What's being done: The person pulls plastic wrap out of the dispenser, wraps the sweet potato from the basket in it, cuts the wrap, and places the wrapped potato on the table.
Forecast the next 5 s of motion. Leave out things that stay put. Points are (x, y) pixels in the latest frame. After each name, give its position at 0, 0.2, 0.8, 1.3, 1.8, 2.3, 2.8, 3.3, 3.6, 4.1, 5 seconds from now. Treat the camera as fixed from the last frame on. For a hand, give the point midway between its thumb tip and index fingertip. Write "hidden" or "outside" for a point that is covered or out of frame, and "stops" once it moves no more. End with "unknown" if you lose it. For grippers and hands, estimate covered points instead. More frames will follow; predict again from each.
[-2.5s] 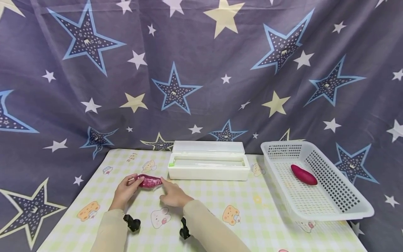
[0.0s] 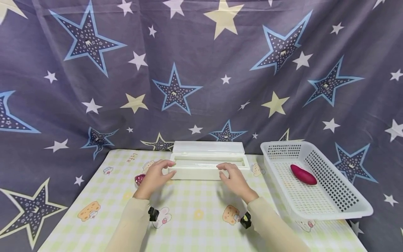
left hand: (171, 167) (173, 165) (176, 162) (177, 163) (177, 163) (177, 162) (177, 162) (176, 160) (176, 158) (176, 155) (173, 151)
right hand: (213, 169) (222, 166) (234, 162) (233, 164) (234, 164) (235, 164) (234, 164) (235, 161) (235, 160) (237, 156) (240, 152)

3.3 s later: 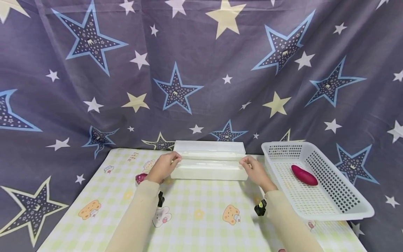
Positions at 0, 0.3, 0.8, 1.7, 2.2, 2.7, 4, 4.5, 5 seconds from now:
sheet of clear plastic wrap: (210, 162) (210, 161) (210, 159) (211, 158) (211, 154) (211, 152) (212, 144) stops
left hand: (177, 159) (176, 158) (176, 154) (174, 150) (173, 147) (172, 143) (169, 130) (167, 126) (167, 126)
right hand: (235, 161) (236, 160) (238, 156) (240, 152) (243, 149) (245, 145) (253, 133) (255, 129) (257, 129)

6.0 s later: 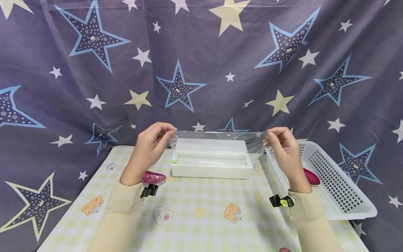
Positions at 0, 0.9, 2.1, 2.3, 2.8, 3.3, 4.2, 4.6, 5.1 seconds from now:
sheet of clear plastic wrap: (217, 144) (217, 153) (214, 168) (213, 171) (212, 177) (213, 180) (212, 190) (212, 195) (211, 199)
left hand: (170, 132) (174, 140) (175, 155) (174, 158) (173, 163) (173, 175) (174, 194) (175, 205) (174, 209)
right hand: (263, 134) (258, 143) (247, 158) (247, 161) (246, 168) (246, 176) (243, 199) (241, 208) (240, 214)

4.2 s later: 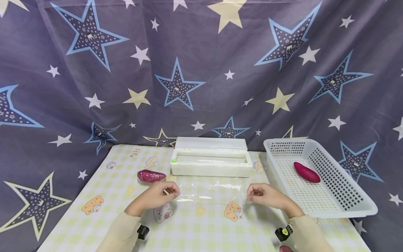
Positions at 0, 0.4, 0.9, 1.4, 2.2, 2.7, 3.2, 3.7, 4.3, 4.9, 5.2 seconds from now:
sheet of clear plastic wrap: (212, 189) (212, 194) (211, 198) (211, 201) (211, 202) (211, 203) stops
left hand: (174, 193) (175, 204) (174, 208) (175, 211) (179, 213) (177, 210) (180, 195) (180, 190) (183, 186) (184, 186) (187, 186)
right hand: (243, 198) (241, 207) (240, 212) (236, 214) (236, 219) (237, 218) (234, 201) (234, 191) (239, 178) (259, 160) (272, 155)

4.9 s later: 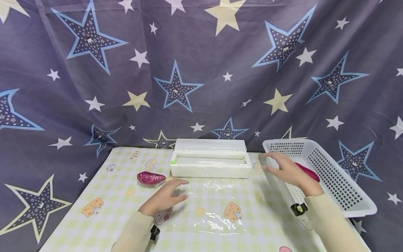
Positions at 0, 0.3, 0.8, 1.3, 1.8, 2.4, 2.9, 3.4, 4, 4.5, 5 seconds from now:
bare magenta sweet potato: (309, 172) (309, 172) (309, 172) (309, 172) (304, 173) (304, 172) (303, 171) (301, 170) (292, 163) (285, 158) (270, 158)
left hand: (183, 187) (186, 188) (191, 190) (196, 192) (202, 194) (210, 198) (213, 200) (213, 199) (210, 196) (207, 195) (201, 192)
right hand: (257, 160) (271, 156) (288, 159) (296, 163) (298, 168) (299, 174) (299, 175) (297, 173) (290, 167) (283, 162) (267, 161)

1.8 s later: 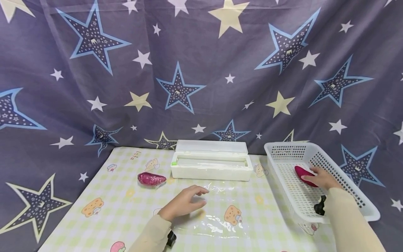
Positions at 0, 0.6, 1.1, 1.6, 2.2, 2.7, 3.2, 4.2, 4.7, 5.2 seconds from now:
bare magenta sweet potato: (306, 176) (306, 175) (305, 175) (303, 173) (294, 166) (288, 161) (272, 161) (246, 176) (233, 187) (224, 195)
left hand: (202, 195) (210, 200) (213, 202) (214, 201) (211, 198) (208, 197) (202, 194) (196, 188) (202, 189) (208, 191)
right hand: (300, 171) (301, 177) (301, 179) (299, 176) (292, 170) (284, 165) (269, 163) (244, 178) (232, 188) (223, 196)

